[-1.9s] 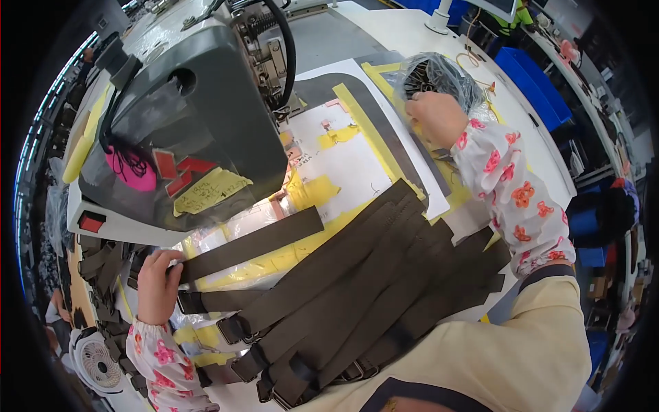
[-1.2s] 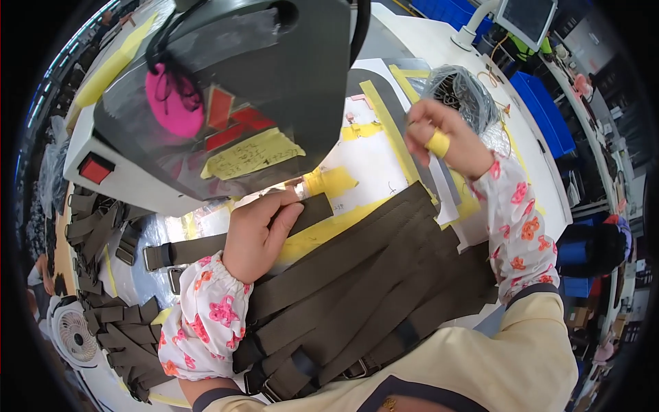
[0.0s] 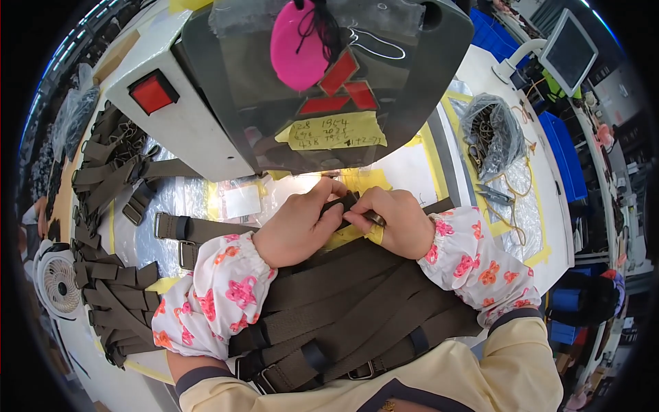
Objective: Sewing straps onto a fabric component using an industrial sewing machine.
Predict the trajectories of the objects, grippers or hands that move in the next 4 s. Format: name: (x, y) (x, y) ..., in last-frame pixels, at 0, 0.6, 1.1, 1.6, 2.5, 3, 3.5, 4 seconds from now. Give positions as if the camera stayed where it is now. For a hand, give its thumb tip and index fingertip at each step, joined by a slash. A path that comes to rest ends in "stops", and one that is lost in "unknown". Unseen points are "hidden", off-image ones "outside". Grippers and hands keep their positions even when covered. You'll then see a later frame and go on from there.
olive webbing strap with buckle: (242, 231) (252, 223) (250, 226) (248, 231) (294, 207) (283, 195) (286, 196) (273, 188)
metal snap hook: (373, 216) hidden hidden hidden (388, 217) (360, 185) (364, 184) hidden
left hand: (341, 207)/(333, 204) (350, 212)/(343, 194) (336, 199)/(339, 183) (333, 210)/(338, 184) (360, 254)/(369, 235) (301, 201)/(307, 181) (322, 217)/(333, 194) (317, 214)/(325, 196)
right hand: (348, 219)/(359, 207) (352, 189)/(346, 209) (352, 190)/(352, 213) (350, 186)/(350, 205) (361, 170)/(345, 180) (352, 182)/(351, 176) (355, 196)/(348, 171) (351, 198)/(343, 180)

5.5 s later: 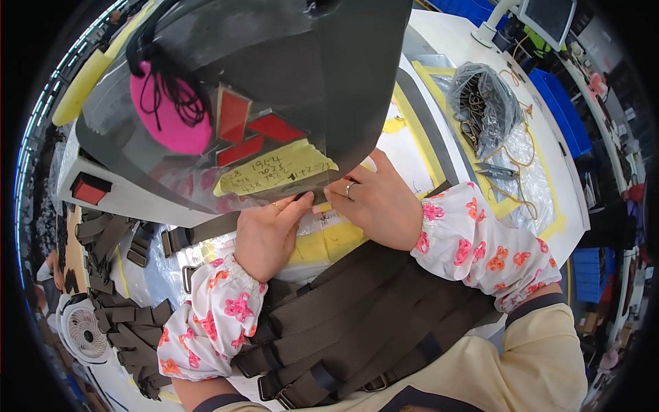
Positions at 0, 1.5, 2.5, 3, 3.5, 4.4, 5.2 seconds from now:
olive webbing strap with buckle: (224, 225) (223, 226) (182, 219) (224, 214) (168, 225) (141, 222) hidden
olive webbing strap with buckle: (202, 294) (202, 294) (202, 294) (202, 294) (202, 294) (272, 271) (230, 260)
left hand: (297, 213)/(308, 198) (302, 224)/(309, 215) (292, 195)/(307, 181) (191, 234)/(195, 211) (125, 237)/(129, 210) (187, 273)/(179, 264) (308, 244)/(310, 209)
right hand: (347, 203)/(343, 197) (353, 209)/(339, 201) (355, 185)/(336, 183) (345, 187)/(342, 180) (256, 234)/(250, 226) (343, 240)/(346, 220) (462, 130)/(472, 126)

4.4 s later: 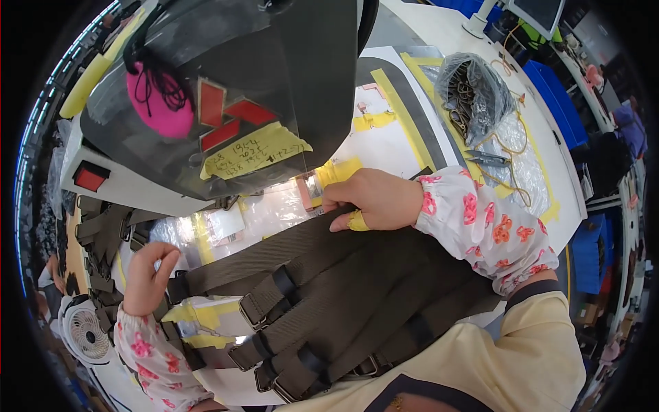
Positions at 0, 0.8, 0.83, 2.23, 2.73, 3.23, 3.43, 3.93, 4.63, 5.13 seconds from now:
olive webbing strap with buckle: (263, 257) (221, 248) (220, 248) (227, 248) (229, 247) (230, 247) (230, 246) (228, 240) (232, 242) (230, 246)
metal snap hook: hidden hidden hidden (431, 104) (429, 112) (447, 109) (465, 96) (341, 182) hidden hidden
metal snap hook: hidden hidden hidden (434, 126) (445, 129) (455, 131) stops
left hand: (183, 264)/(176, 256) (299, 232)/(300, 197) (305, 229)/(305, 195) (316, 208)/(307, 209) (318, 208)/(308, 211) (321, 210)/(312, 208) (318, 208)/(310, 207) (314, 201)/(305, 194) (324, 212)/(317, 196) (311, 207)/(312, 193)
right hand: (334, 228)/(336, 208) (453, 119)/(463, 114) (454, 119)/(465, 114) (441, 94)/(443, 98) (439, 117)/(434, 105) (441, 95)/(445, 95) (459, 69)/(459, 80) (344, 191)/(335, 171) (317, 198)/(327, 209) (324, 197)/(332, 216)

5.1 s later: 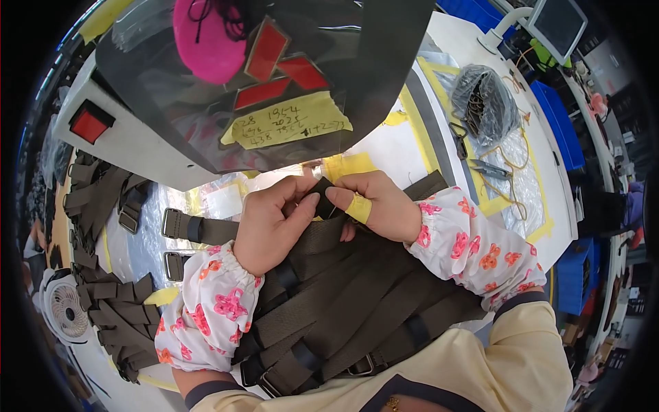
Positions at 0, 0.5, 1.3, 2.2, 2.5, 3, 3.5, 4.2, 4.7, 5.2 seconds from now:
olive webbing strap with buckle: (227, 232) (227, 237) (273, 211) (269, 190) (258, 190) (241, 201) (225, 197) (217, 193) (202, 187) (158, 195)
metal snap hook: hidden hidden (370, 215) (354, 168) (333, 177) (323, 159) (327, 158) hidden hidden hidden
left hand: (314, 199)/(316, 185) (319, 204)/(316, 189) (325, 222)/(327, 202) (307, 202)/(319, 182) (314, 212)/(317, 191) (303, 216)/(315, 192) (295, 199)/(310, 180) (285, 194)/(295, 179) (278, 176)/(289, 163) (275, 179)/(286, 164)
right hand: (329, 190)/(335, 210) (329, 186)/(331, 198) (335, 163)/(320, 178) (340, 183)/(330, 150) (341, 182)/(329, 163) (338, 193)/(324, 177) (343, 191)/(329, 176) (347, 189)/(333, 179) (341, 168)/(330, 157) (347, 172)/(328, 155)

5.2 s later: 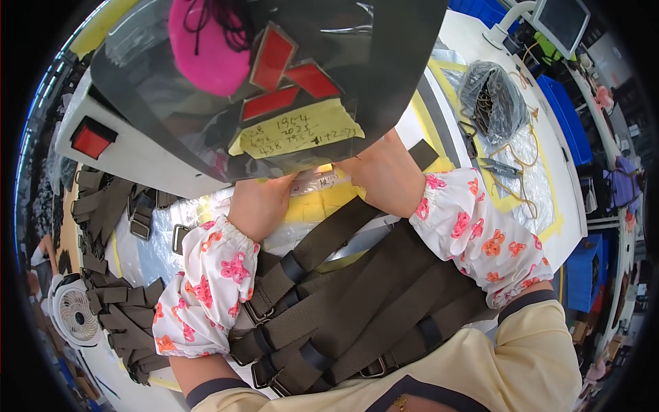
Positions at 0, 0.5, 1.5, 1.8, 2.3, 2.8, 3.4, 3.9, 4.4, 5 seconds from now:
olive webbing strap with buckle: (168, 199) (221, 198) (168, 198) (171, 193) (234, 190) (163, 183) hidden hidden hidden hidden
olive webbing strap with buckle: (335, 229) (335, 229) (335, 229) (335, 229) (335, 229) (335, 229) (301, 240) (225, 230) (192, 228) (229, 235)
metal snap hook: (470, 139) (470, 139) (470, 139) (470, 139) (470, 139) (470, 139) (470, 139) (459, 136) (376, 162) (354, 194)
left hand: (285, 180)/(296, 165) (302, 200)/(307, 195) (279, 177)/(297, 164) (273, 188)/(284, 174) (182, 213)/(185, 188) (125, 199)/(130, 180) (209, 263)/(211, 257) (317, 227)/(323, 188) (250, 204)/(260, 182) (314, 195)/(311, 190)
right hand: (357, 173)/(338, 156) (351, 190)/(341, 182) (355, 169)/(341, 166) (356, 172)/(340, 167) (358, 185)/(350, 174) (277, 231)/(270, 222) (377, 215)/(382, 200) (463, 143)/(468, 133) (387, 167)/(384, 154) (349, 204)/(346, 179)

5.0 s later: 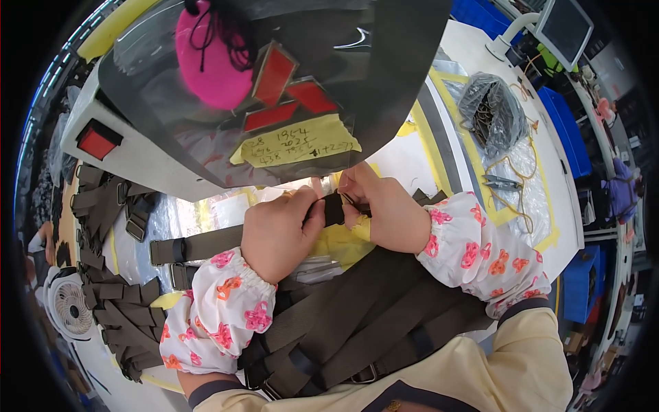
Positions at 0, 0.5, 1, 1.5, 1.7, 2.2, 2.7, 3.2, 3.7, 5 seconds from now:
olive webbing strap with buckle: (227, 240) (238, 240) (238, 243) (249, 251) (241, 246) (248, 246) (290, 199) (298, 238) (285, 200) (264, 199)
metal snap hook: (352, 204) hidden hidden hidden hidden hidden (383, 222) (391, 241) (364, 192) (334, 168)
left hand: (312, 203)/(309, 199) (332, 215)/(328, 192) (323, 205)/(324, 196) (324, 222)/(334, 199) (328, 212)/(324, 208) (350, 245)/(356, 230) (341, 239)/(352, 215) (330, 236)/(341, 206) (295, 205)/(305, 182) (313, 226)/(329, 205)
right hand: (347, 213)/(345, 189) (344, 195)/(347, 194) (341, 198)/(345, 221) (343, 190)/(343, 215) (340, 197)/(348, 216) (343, 185)/(342, 195) (348, 167)/(330, 188) (343, 200)/(330, 221) (342, 185)/(340, 183) (345, 205)/(335, 190)

